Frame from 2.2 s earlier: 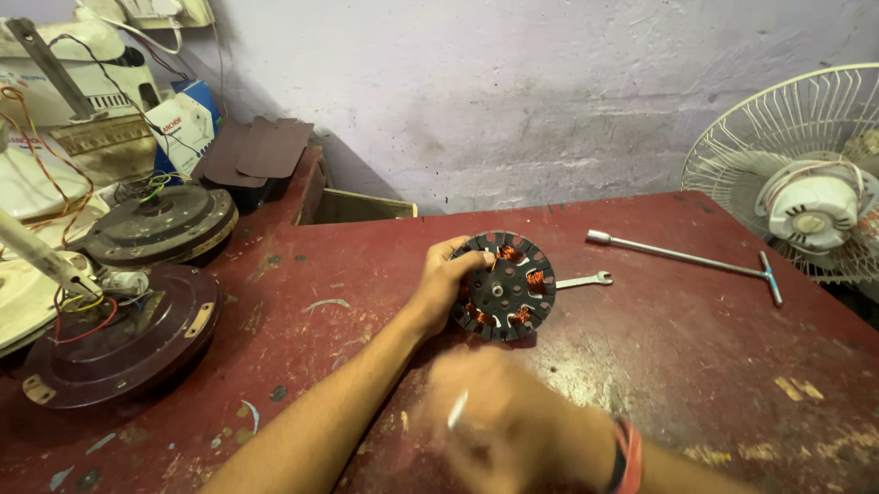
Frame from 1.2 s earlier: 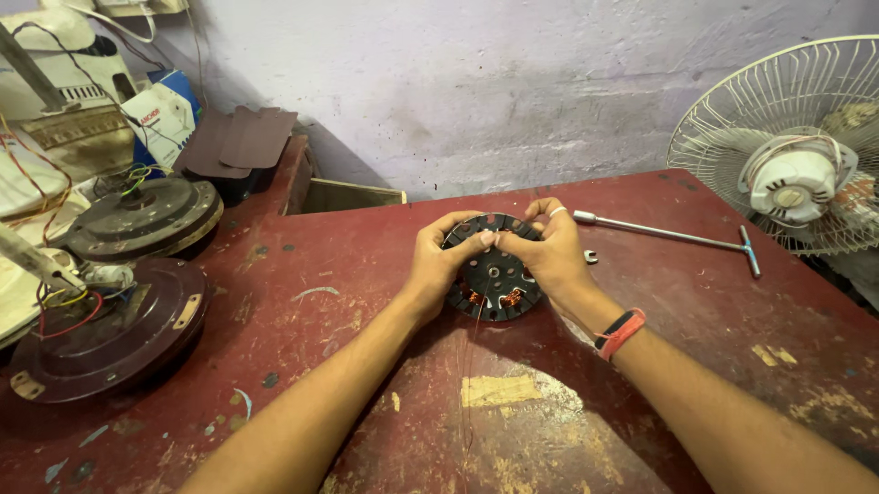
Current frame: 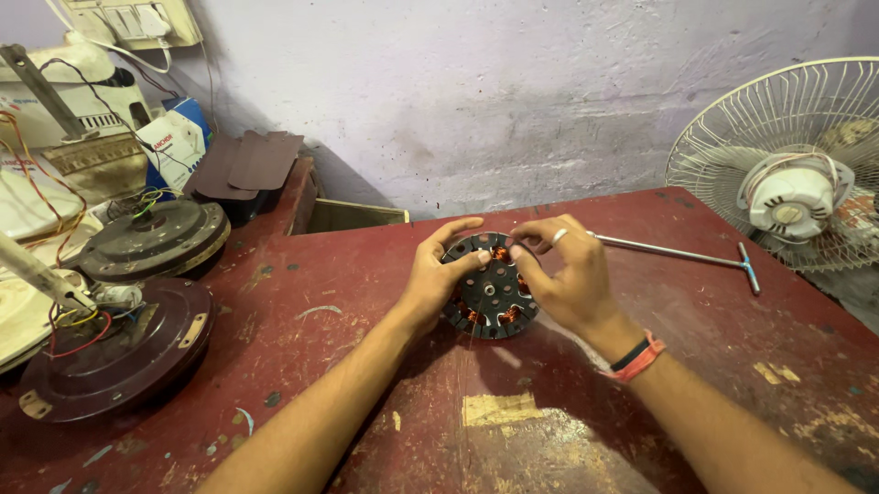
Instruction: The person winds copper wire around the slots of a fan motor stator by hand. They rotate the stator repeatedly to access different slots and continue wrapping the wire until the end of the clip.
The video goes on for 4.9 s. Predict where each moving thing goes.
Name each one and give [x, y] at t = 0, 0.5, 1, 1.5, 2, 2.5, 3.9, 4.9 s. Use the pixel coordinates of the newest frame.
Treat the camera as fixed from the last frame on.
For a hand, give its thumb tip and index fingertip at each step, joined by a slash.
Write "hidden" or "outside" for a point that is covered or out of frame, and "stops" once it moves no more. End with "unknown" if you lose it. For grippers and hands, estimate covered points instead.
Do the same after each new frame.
thin copper wire strand: [474, 329] [477, 326] [483, 338] [481, 343] [493, 343] [501, 344] [481, 349] [449, 364]
left hand: [485, 258]/[482, 225] [488, 258]/[491, 238] [486, 253]/[490, 238] [492, 258]/[491, 244] [494, 259]/[485, 237] [504, 267]/[491, 235] [486, 260]/[486, 231] [481, 261]/[487, 230]
right hand: [520, 246]/[521, 233] [502, 251]/[510, 228] [506, 251]/[523, 231] [504, 257]/[520, 237] [512, 253]/[510, 252] [521, 255]/[526, 254] [500, 272]/[490, 262] [478, 303]/[478, 293]

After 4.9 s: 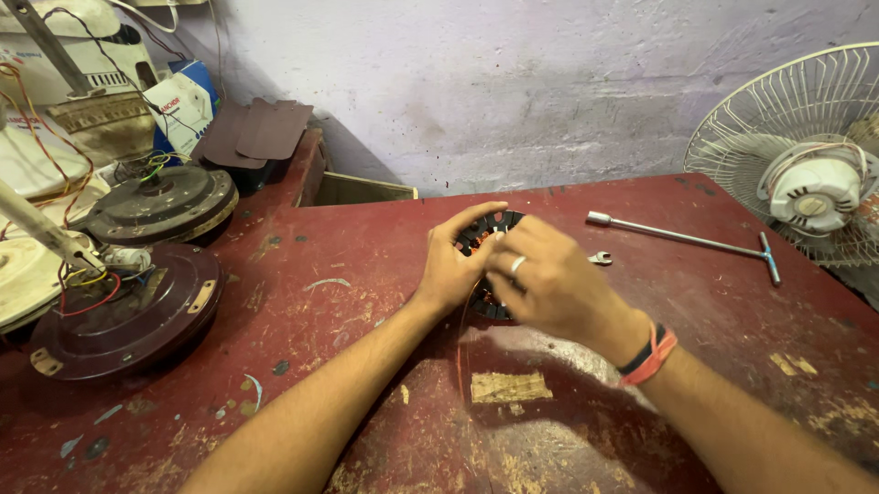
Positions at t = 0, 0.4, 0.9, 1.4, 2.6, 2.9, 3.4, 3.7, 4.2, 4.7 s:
thin copper wire strand: [460, 336] [467, 323] [484, 312] [481, 321] [480, 334] [478, 334] [481, 392] [516, 334] [538, 315] [511, 299]
left hand: [496, 236]/[504, 205] [501, 237]/[505, 209] [493, 230]/[499, 208] [500, 237]/[502, 210] [486, 251]/[508, 238] [484, 254]/[508, 248] [481, 255]/[503, 251] [483, 252]/[500, 241] [497, 233]/[505, 231] [493, 226]/[486, 214]
right hand: [493, 277]/[493, 267] outside/[428, 475] [521, 242]/[509, 239] [511, 251]/[505, 239] [521, 279]/[502, 267] [511, 306]/[505, 301] [480, 376]/[482, 367] [514, 242]/[508, 230] [541, 214]/[542, 202] [528, 232]/[528, 200]

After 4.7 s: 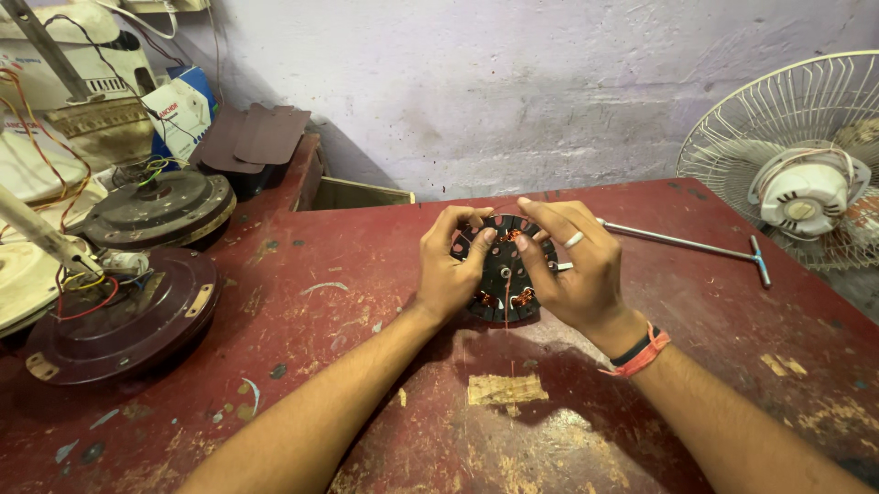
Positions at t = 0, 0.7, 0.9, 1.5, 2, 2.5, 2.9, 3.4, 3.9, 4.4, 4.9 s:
thin copper wire strand: [508, 302] [508, 321] [510, 323] [501, 324] [503, 325] [517, 335] [505, 327] [503, 337] [494, 358] [479, 300] [503, 304]
left hand: [490, 230]/[483, 218] [493, 233]/[488, 210] [496, 237]/[489, 214] [490, 233]/[501, 228] [487, 230]/[499, 230] [491, 230]/[499, 220] [498, 233]/[504, 234] [497, 237]/[501, 236] [495, 238]/[498, 237] [497, 239]/[498, 239] [491, 236]/[495, 213]
right hand: [524, 236]/[524, 205] [513, 244]/[516, 233] [511, 249]/[515, 241] [502, 259]/[503, 250] [501, 261]/[504, 251] [509, 267]/[516, 265] [501, 259]/[505, 249] [494, 279]/[498, 280] [493, 301]/[502, 298] [477, 386]/[481, 385] [537, 230]/[548, 199]

